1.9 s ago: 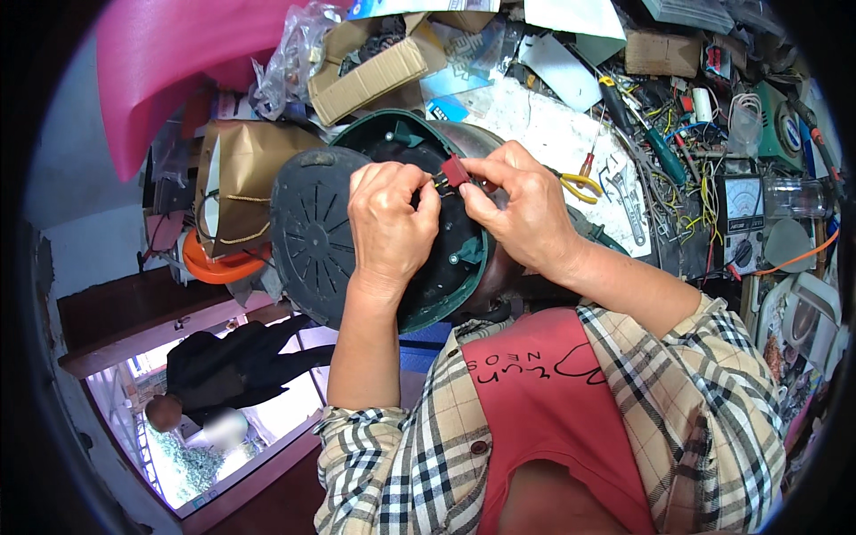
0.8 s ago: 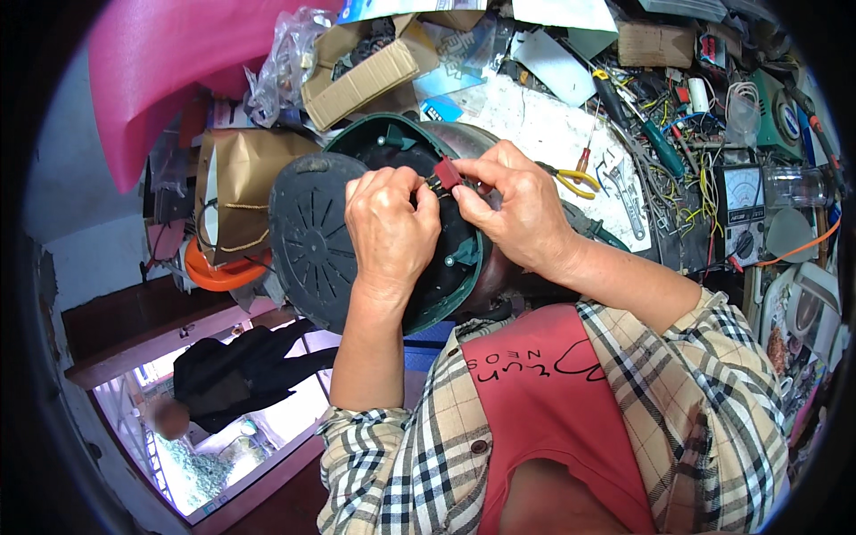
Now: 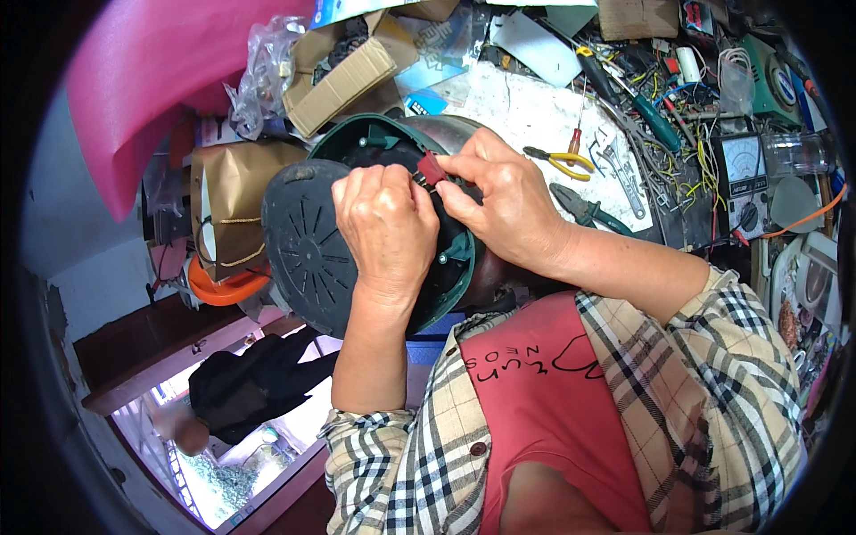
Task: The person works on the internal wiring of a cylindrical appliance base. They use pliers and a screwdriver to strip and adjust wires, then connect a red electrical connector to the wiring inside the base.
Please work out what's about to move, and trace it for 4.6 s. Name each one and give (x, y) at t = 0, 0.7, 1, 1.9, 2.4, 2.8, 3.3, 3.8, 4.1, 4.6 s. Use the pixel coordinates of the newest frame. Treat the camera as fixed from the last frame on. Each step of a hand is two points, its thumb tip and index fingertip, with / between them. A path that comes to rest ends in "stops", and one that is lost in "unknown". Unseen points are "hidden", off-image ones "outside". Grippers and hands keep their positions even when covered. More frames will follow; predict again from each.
left hand: (413, 181)/(406, 190) (409, 178)/(405, 183) (408, 177)/(405, 182) (408, 182)/(406, 177) (412, 179)/(412, 179) (412, 177)/(413, 174) (407, 188)/(401, 179) (418, 188)/(413, 190) stops

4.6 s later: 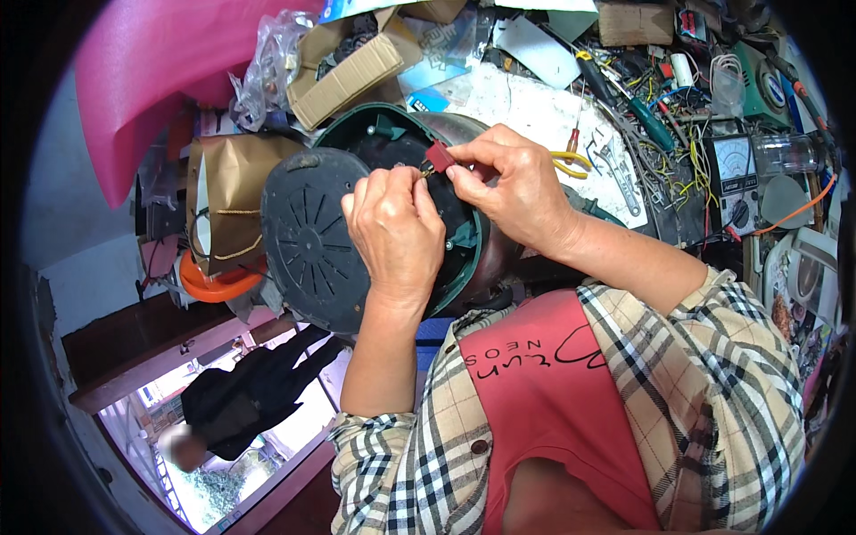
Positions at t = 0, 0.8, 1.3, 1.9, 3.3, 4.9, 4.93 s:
left hand: (419, 182)/(416, 180) (421, 186)/(415, 183) (419, 186)/(414, 184) (420, 186)/(418, 185) (427, 174)/(424, 178) (421, 171)/(434, 140) (420, 170)/(434, 139)

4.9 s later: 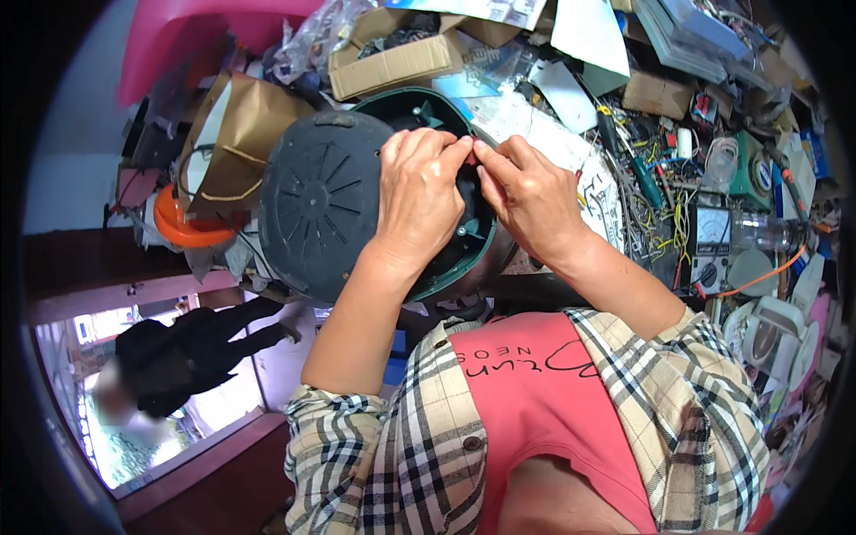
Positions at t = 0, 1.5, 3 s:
round black vented base cover: (318, 202) (419, 153) (442, 159)
left hand: (447, 165)/(469, 141) (338, 214)/(342, 205) (345, 186)/(343, 171)
right hand: (484, 172)/(480, 152) (524, 107)/(520, 100) (529, 114)/(541, 104)

